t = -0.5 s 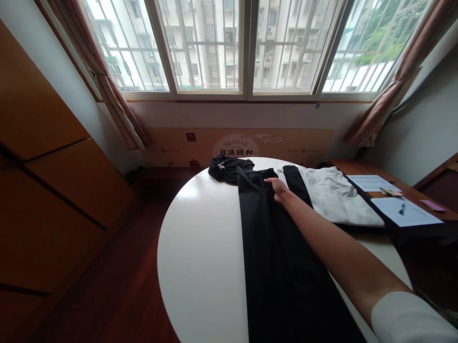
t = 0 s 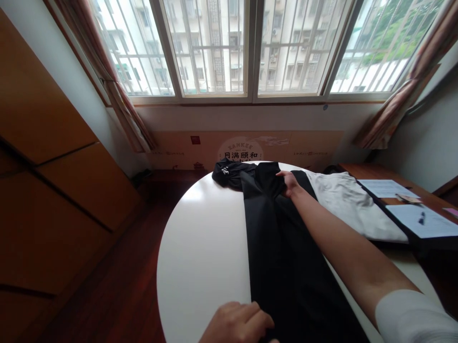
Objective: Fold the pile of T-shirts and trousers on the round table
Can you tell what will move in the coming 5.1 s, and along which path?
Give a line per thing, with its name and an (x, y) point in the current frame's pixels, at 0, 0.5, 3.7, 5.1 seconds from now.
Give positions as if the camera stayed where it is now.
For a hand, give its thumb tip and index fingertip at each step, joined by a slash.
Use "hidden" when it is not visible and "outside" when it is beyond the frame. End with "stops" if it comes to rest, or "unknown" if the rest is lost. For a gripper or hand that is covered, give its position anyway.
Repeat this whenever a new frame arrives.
black Nike T-shirt: (286, 262) (283, 251) hidden (281, 247)

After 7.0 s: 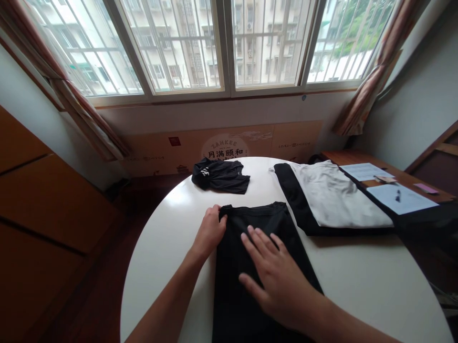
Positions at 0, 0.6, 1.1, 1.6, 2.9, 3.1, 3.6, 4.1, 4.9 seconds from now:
black Nike T-shirt: (258, 262) (262, 271) (254, 267) (258, 267) (334, 195) (335, 198) (331, 199) (325, 198) (335, 198)
left hand: (225, 215)/(225, 214) (223, 213)/(220, 218) (223, 209)/(223, 215) (226, 207)/(226, 213) (313, 216)/(295, 196) (322, 235)/(309, 208) (324, 241)/(305, 208) (322, 243)/(304, 210) (235, 191)/(230, 182)
right hand: (242, 278)/(241, 239) (265, 233)/(270, 215) (276, 214)/(279, 213) unknown

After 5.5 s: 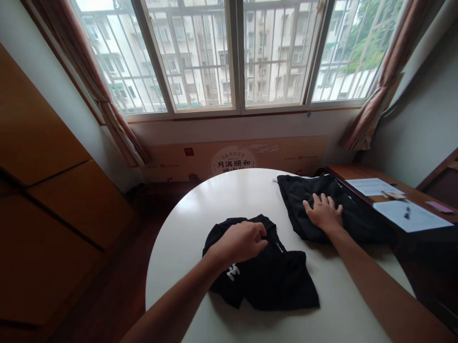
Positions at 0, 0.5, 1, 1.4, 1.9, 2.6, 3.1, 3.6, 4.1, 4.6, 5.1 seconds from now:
black T-shirt with LIFE print: (258, 267) (254, 261) (252, 252) (250, 244) (249, 249) (246, 237) (244, 236) (247, 249) (251, 273) (248, 270) (255, 252)
left hand: (265, 248)/(264, 243) (245, 221)/(246, 222) (234, 204)/(230, 207) (241, 216)/(235, 215) (249, 229)/(251, 228) (227, 211)/(231, 205) (204, 201)/(199, 191) (215, 213)/(221, 200) (228, 227)/(223, 235) (214, 216)/(209, 221) (205, 201)/(196, 204)
right hand: (306, 200)/(315, 195) (299, 202)/(300, 196) (273, 236)/(272, 241) (276, 224)/(273, 213) (263, 231)/(266, 223) (274, 221)/(280, 228) (292, 218)/(290, 207) (288, 245)/(274, 236) (302, 248)/(286, 243) (308, 259)/(311, 255) (310, 208)/(312, 206)

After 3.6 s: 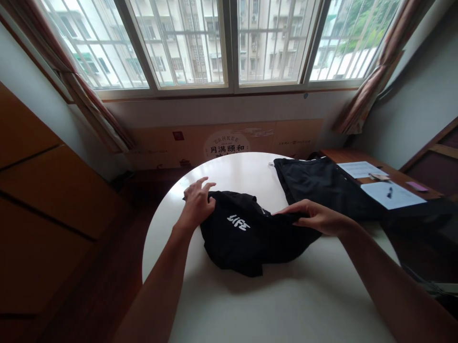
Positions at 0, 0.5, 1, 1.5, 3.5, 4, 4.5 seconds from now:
black T-shirt with LIFE print: (247, 232) (253, 255) (249, 252) (256, 235) (236, 259) (238, 247) (247, 239)
left hand: (211, 198)/(216, 185) (226, 212)/(220, 219) (211, 201)/(205, 206) (199, 185)/(190, 189) unknown
right hand: (290, 227)/(275, 218) (308, 229)/(290, 225) (309, 238)/(310, 234) (312, 189)/(313, 187) (322, 289)/(319, 289) (274, 180)/(278, 181) (307, 173)/(311, 173)

